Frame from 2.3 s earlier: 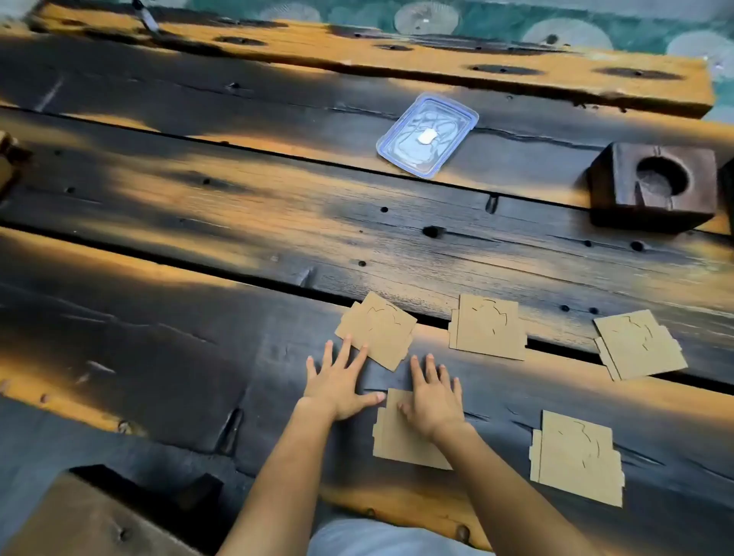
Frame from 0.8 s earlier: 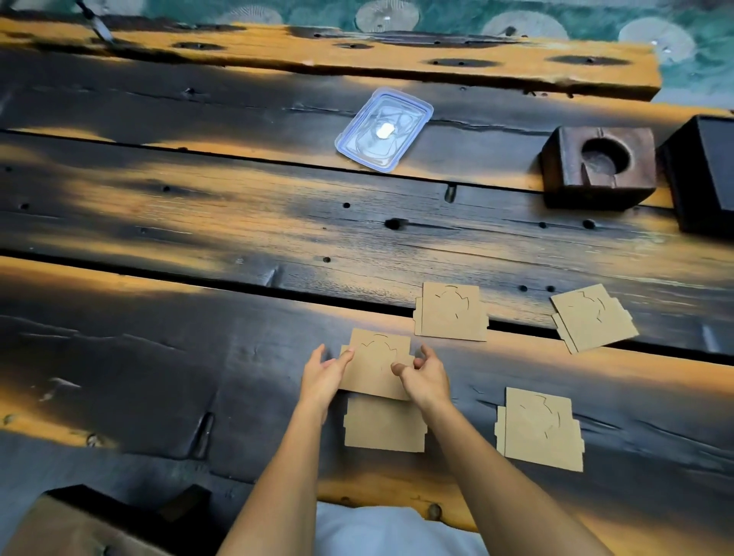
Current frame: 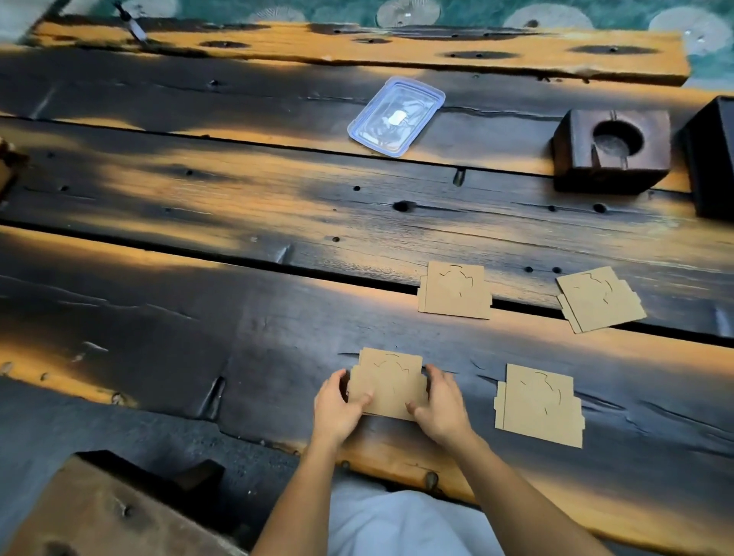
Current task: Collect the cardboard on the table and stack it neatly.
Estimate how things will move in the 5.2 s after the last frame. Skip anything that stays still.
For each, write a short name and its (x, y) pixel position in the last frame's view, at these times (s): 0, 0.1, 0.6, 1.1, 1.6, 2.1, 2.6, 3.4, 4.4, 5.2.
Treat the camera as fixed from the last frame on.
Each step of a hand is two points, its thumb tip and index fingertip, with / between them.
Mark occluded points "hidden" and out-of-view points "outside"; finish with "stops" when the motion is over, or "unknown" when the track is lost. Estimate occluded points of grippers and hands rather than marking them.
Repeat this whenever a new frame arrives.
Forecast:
brown die-cut cardboard sheet: (540, 405) (540, 405) (540, 405) (540, 405) (531, 403) (532, 405) (523, 392) (503, 383) (388, 381) (391, 387)
left hand: (371, 393)/(346, 372) (371, 411)/(355, 374) (347, 408)/(356, 380) (375, 417)/(365, 378) (489, 432)/(486, 377) (502, 428)/(508, 365) (510, 421)/(511, 367) (493, 411)/(494, 359) (357, 409)/(363, 373) (402, 360)/(389, 329)
right hand: (411, 404)/(427, 366) (416, 414)/(421, 371) (414, 412)/(411, 377) (414, 422)/(419, 377) (530, 441)/(537, 374) (567, 442)/(561, 379) (566, 424)/(564, 371) (538, 422)/(544, 369) (408, 414)/(408, 369) (431, 370)/(446, 334)

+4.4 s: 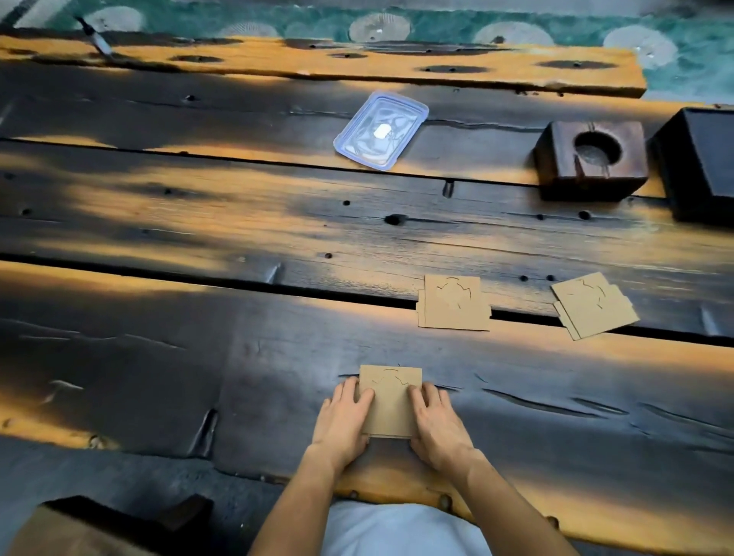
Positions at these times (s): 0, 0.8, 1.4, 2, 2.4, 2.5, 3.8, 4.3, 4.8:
brown die-cut cardboard sheet: (390, 400) (393, 406) (390, 419) (390, 419) (390, 419) (390, 419) hidden hidden hidden
brown die-cut cardboard sheet: (453, 303) (453, 303) (453, 304) (439, 310) (405, 358) (401, 375) (400, 400) (396, 409) (396, 409)
left hand: (363, 435)/(367, 396) (407, 380)/(390, 347) (425, 328)/(430, 287) (414, 333)/(415, 290) (378, 385)/(376, 344) (372, 404)/(370, 362) (425, 384)/(393, 364) (573, 351)/(542, 305) (586, 338)/(561, 302)
right hand: (417, 436)/(413, 388) (438, 388)/(449, 349) (476, 328)/(475, 281) (456, 335)/(460, 295) (424, 390)/(426, 344) (420, 409)/(421, 366) (458, 410)/(464, 369) (620, 340)/(601, 295) (630, 315)/(599, 284)

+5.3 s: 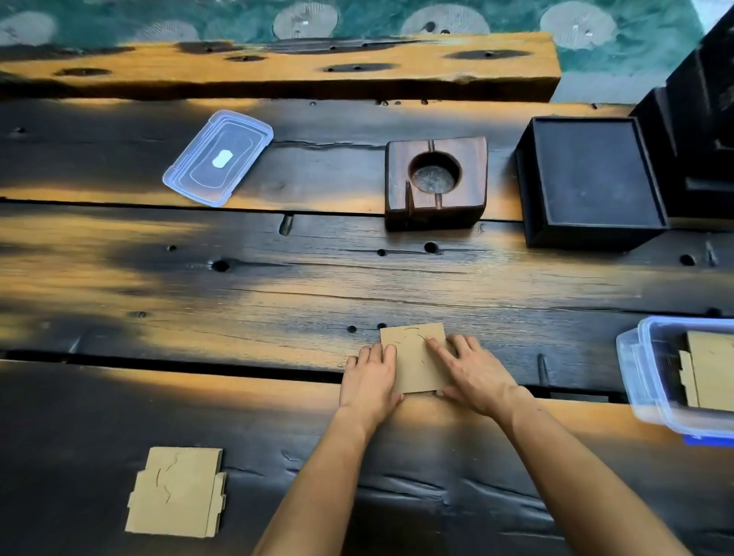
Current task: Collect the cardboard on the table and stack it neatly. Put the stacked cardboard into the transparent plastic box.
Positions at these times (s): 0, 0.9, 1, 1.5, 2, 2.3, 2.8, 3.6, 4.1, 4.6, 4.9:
brown die-cut cardboard sheet: (415, 358) (209, 466) (192, 474) (183, 484) (174, 488) (196, 474) (264, 409) (290, 430) outside outside outside
left hand: (402, 393)/(388, 354) (175, 507)/(177, 450) (157, 515)/(158, 460) (149, 538)/(155, 479) (155, 520)/(127, 483) (171, 486)/(159, 464) (205, 391)/(234, 396) (193, 400)/(262, 385) outside outside outside
right hand: (435, 387)/(430, 331) (201, 518)/(227, 439) (183, 531)/(209, 457) (192, 542)/(199, 478) (168, 525)/(223, 457) (209, 496)/(234, 470) (306, 401)/(288, 385) (344, 426)/(348, 405) outside outside outside

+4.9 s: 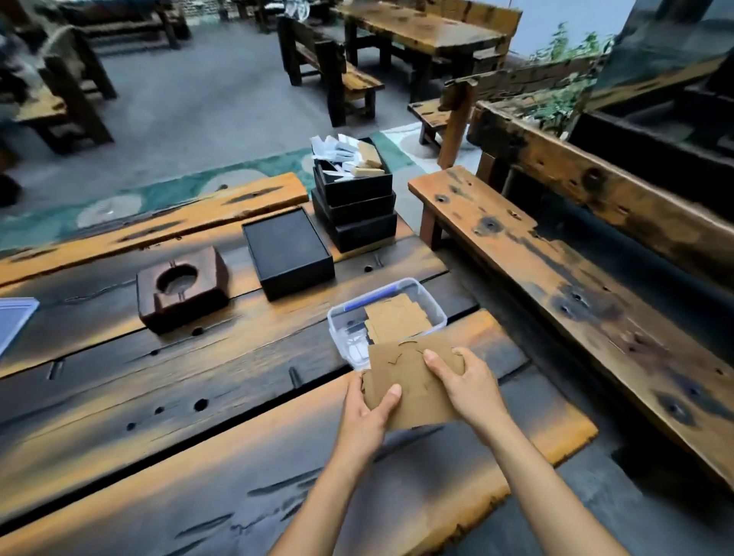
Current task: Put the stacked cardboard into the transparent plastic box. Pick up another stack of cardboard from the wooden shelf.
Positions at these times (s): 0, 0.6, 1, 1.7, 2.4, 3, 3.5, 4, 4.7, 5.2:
brown die-cut cardboard sheet: (413, 382) (392, 313) (399, 307) (404, 306) (405, 308) (407, 309) (407, 309) (407, 309) hidden hidden
left hand: (396, 393)/(383, 374) (379, 326)/(369, 323) (390, 317)/(380, 316) (398, 313)/(382, 315) (394, 315)/(384, 321) (425, 298)/(388, 287) (548, 356)/(522, 312) outside unknown
right hand: (426, 353)/(436, 366) (425, 301)/(422, 301) (418, 307)/(414, 304) (427, 324)/(412, 304) (421, 329)/(408, 303) (432, 299)/(435, 274) (559, 360)/(582, 339) outside unknown

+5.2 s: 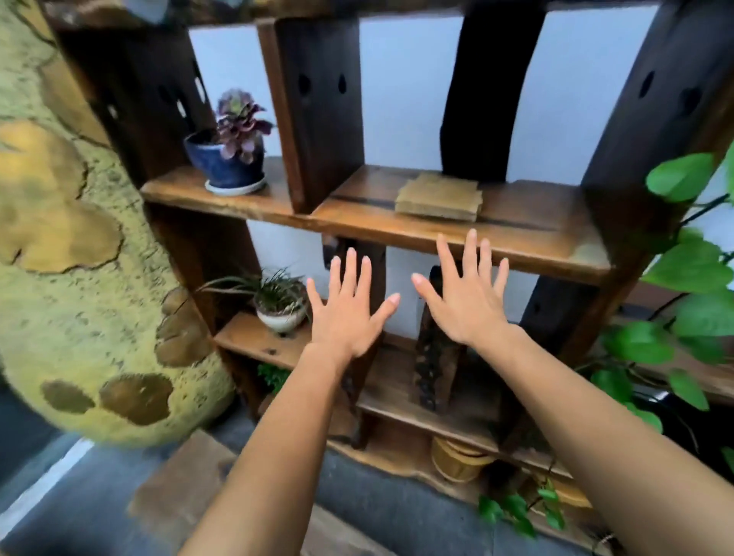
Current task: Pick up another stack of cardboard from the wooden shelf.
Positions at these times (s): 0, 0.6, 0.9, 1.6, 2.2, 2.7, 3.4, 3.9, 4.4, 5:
stack of brown cardboard sheets: (439, 196) (438, 197) (440, 190) (433, 175) (448, 178) (451, 186) (458, 187) (468, 300) (474, 423) outside
left hand: (395, 295)/(364, 258) (419, 182)/(397, 189) (422, 172)/(408, 181) (394, 142)/(408, 164) (409, 148)/(428, 155) (408, 164)/(432, 166) (456, 183)/(434, 179) (461, 299)/(447, 278) (463, 420)/(458, 381) outside
right hand: (419, 275)/(445, 237) (453, 186)/(473, 196) (456, 188)/(469, 188) (477, 140)/(457, 161) (501, 151)/(476, 168) (504, 136)/(481, 167) (462, 196)/(486, 182) (469, 314)/(499, 300) (466, 438)/(524, 438) outside

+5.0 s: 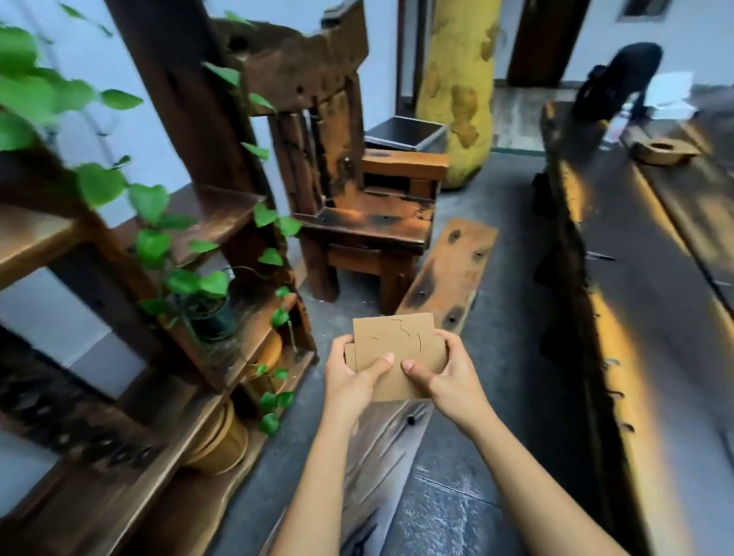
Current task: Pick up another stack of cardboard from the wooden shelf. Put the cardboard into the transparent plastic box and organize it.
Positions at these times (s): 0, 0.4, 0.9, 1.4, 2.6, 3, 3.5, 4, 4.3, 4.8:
stack of brown cardboard sheets: (396, 357) (585, 375) outside outside outside outside outside outside outside outside
left hand: (390, 362)/(363, 342) (580, 379)/(552, 349) outside outside outside outside outside outside outside outside
right hand: (403, 365)/(425, 335) (594, 387)/(625, 366) outside outside unknown

